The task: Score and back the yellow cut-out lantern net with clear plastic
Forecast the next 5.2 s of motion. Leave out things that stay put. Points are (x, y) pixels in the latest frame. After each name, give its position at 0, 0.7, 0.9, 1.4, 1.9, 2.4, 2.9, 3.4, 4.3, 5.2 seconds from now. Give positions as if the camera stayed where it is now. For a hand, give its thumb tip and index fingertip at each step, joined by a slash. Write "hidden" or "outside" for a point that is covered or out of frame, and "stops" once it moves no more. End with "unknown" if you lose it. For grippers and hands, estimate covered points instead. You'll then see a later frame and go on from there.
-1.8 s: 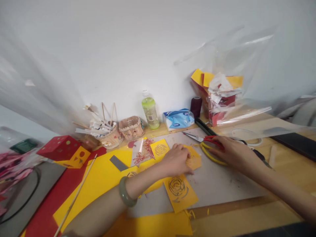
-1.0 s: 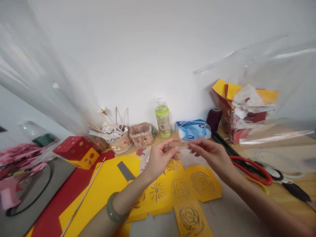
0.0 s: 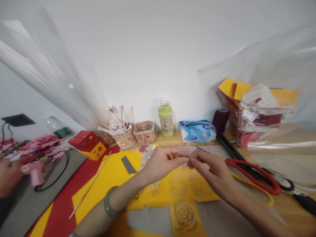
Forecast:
left hand: (188, 158)/(188, 151) (196, 159)/(204, 174) (196, 160)/(204, 173) (196, 161)/(205, 173) (195, 161)/(203, 172) (193, 162)/(204, 174) stops
right hand: (190, 157)/(191, 168) (185, 157)/(187, 168) (185, 158)/(185, 168) (187, 159)/(183, 165) (184, 158)/(181, 166) (184, 158)/(186, 163) (183, 158)/(185, 163) (184, 158)/(184, 163) (184, 158)/(185, 163) (184, 158)/(184, 161)

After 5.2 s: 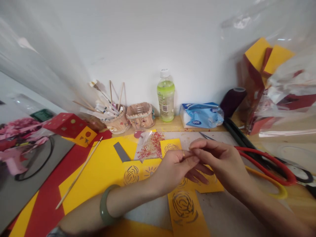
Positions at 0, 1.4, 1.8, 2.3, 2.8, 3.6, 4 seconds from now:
small clear plastic square: (191, 155) (193, 144) (192, 144) (192, 144) (191, 148) (194, 150) (186, 150)
left hand: (205, 153)/(214, 168) (193, 148)/(191, 142) (192, 148)/(190, 141) (193, 150)/(190, 142) (194, 151)/(190, 147) (199, 151)/(206, 141) (188, 138)/(197, 138)
right hand: (191, 147)/(189, 150) (200, 146)/(197, 146) (200, 147)/(197, 146) (199, 146)/(197, 150) (191, 151)/(197, 150) (201, 149)/(194, 144) unknown

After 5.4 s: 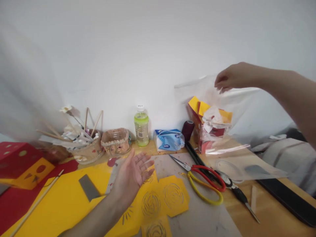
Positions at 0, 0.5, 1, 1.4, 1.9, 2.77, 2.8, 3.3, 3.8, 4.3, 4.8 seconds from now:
small clear plastic square: (141, 169) (139, 169) (143, 172) (145, 175) (146, 196) (148, 194) (148, 194) (149, 197) (149, 200) stops
left hand: (137, 150)/(144, 153) (135, 148)/(144, 152) (133, 144)/(155, 154) (137, 149)/(160, 163) (141, 189)/(148, 180) (142, 187)/(144, 181) (142, 187)/(144, 182) (142, 190)/(142, 190) (143, 194)/(141, 189) (143, 196)/(140, 193) (142, 196)/(140, 193)

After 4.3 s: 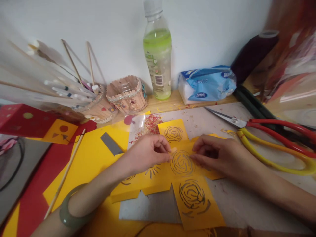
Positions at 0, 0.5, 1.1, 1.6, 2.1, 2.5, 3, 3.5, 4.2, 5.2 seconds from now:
left hand: (173, 158)/(169, 155) (172, 158)/(169, 154) (172, 157)/(169, 156) (172, 158)/(169, 155) (172, 157)/(169, 155) (171, 157)/(168, 155) (169, 157)/(168, 155) (166, 157)/(168, 156) (181, 174)/(181, 159) (186, 201)/(184, 179)

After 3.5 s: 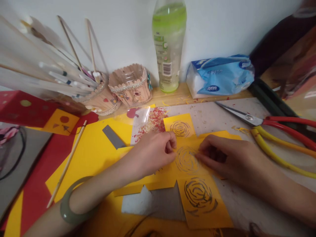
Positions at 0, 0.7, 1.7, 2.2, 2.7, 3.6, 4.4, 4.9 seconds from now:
yellow cut-out lantern net: (188, 161) (188, 161) (183, 161) (181, 160) (181, 161) (177, 167) stops
small clear plastic square: (188, 161) (189, 160) (181, 166) (177, 165) (178, 163) (173, 171) stops
left hand: (171, 153)/(173, 152) (189, 172)/(188, 156) (194, 201)/(190, 177) (191, 199)/(192, 180) (184, 199)/(188, 175) (172, 196)/(174, 194) (127, 187)/(139, 193) (189, 203)/(174, 190)

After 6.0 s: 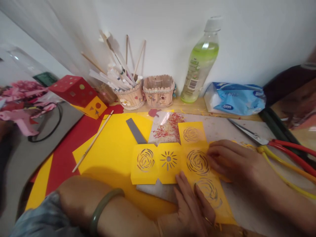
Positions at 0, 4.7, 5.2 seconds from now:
scissors with red and yellow handles: (274, 147) (274, 147) (268, 151)
long clear plastic strip: (160, 119) (159, 116) (157, 109)
left hand: (203, 203)/(197, 190) (150, 121)/(151, 109) (151, 111)/(147, 109)
right hand: (210, 156)/(207, 158) (296, 177)/(282, 158) (292, 175)/(282, 152)

